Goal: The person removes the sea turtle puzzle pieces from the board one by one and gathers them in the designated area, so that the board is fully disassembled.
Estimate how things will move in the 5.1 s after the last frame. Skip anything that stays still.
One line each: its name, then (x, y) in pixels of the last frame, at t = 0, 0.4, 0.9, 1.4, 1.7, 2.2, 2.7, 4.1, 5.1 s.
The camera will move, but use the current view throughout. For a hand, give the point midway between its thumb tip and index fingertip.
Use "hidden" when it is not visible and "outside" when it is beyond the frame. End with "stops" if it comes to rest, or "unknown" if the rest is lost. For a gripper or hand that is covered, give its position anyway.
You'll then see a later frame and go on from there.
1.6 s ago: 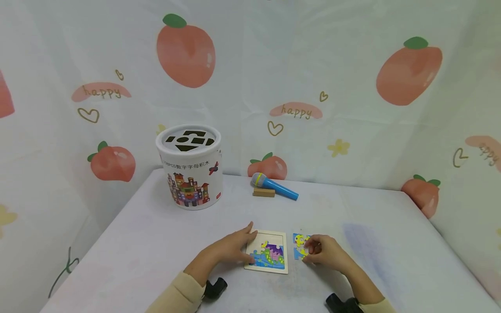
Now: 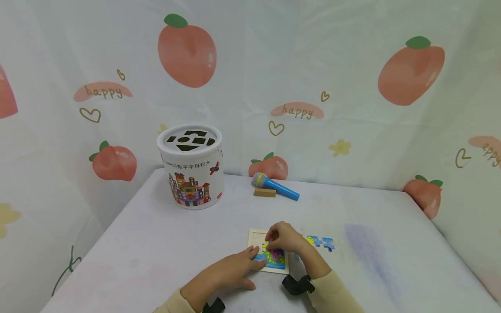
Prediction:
yellow, green and purple puzzle piece: (267, 249) (267, 248) (267, 248) (267, 246) (271, 246) (287, 249) (303, 251) (315, 255) (315, 255)
right hand: (263, 247) (264, 247) (264, 246) (265, 244) (268, 242) (285, 243) (302, 247) (318, 252) (317, 261)

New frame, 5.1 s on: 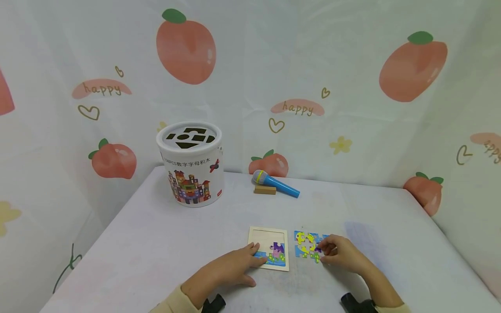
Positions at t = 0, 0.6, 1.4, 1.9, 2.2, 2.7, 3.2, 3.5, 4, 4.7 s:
purple puzzle piece: (279, 247) (279, 247) (279, 247) (277, 247) (278, 247) (278, 246) (278, 246) (279, 246) (280, 245) (302, 247)
left hand: (262, 277) (262, 276) (272, 278) unknown
right hand: (318, 258) (318, 257) (283, 244) (272, 247) (272, 248) (272, 247) (278, 246) (278, 246) (280, 245) (302, 246)

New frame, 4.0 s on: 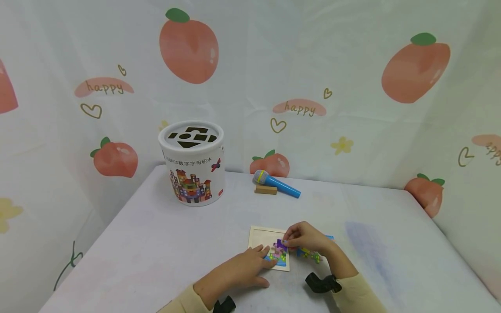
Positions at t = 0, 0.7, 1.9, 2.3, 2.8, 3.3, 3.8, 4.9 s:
purple puzzle piece: (281, 245) (303, 248) (334, 254) stops
right hand: (281, 245) (304, 246) (334, 253) (335, 254) (336, 261) (335, 261) (328, 256) (255, 254)

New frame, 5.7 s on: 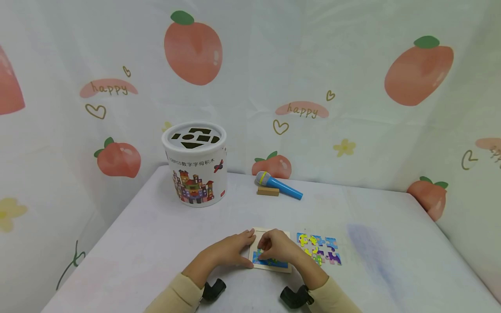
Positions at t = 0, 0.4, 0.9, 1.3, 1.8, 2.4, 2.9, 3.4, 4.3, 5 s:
blue corner puzzle piece: (258, 257) (258, 257) (258, 256) (262, 255) (280, 260) (300, 266) (306, 270) stops
right hand: (255, 257) (256, 255) (256, 251) (261, 251) (278, 256) (299, 262) (303, 265) (305, 270) (305, 277) (305, 271)

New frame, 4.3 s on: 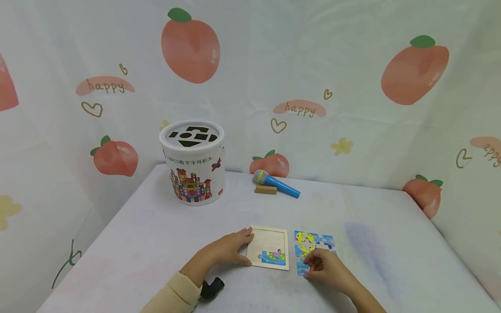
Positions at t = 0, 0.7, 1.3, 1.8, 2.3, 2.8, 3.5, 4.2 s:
blue and green puzzle piece: (267, 257) (267, 257) (267, 257) (267, 257) (266, 257) (267, 256) (269, 256) (285, 261)
right hand: (302, 274) (302, 269) (275, 255) (268, 257) (268, 259) (269, 257) (270, 253) (289, 259)

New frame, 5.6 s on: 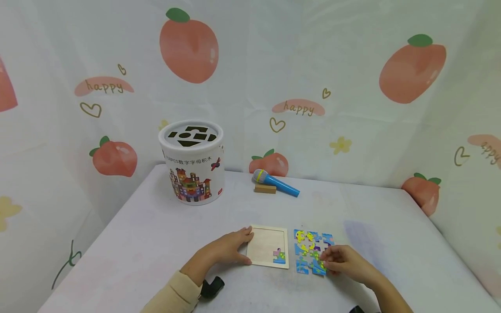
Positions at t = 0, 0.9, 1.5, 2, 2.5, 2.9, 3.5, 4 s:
right hand: (320, 266) (320, 275) (321, 274) (320, 274) (304, 259) (284, 255) (276, 255) (277, 254)

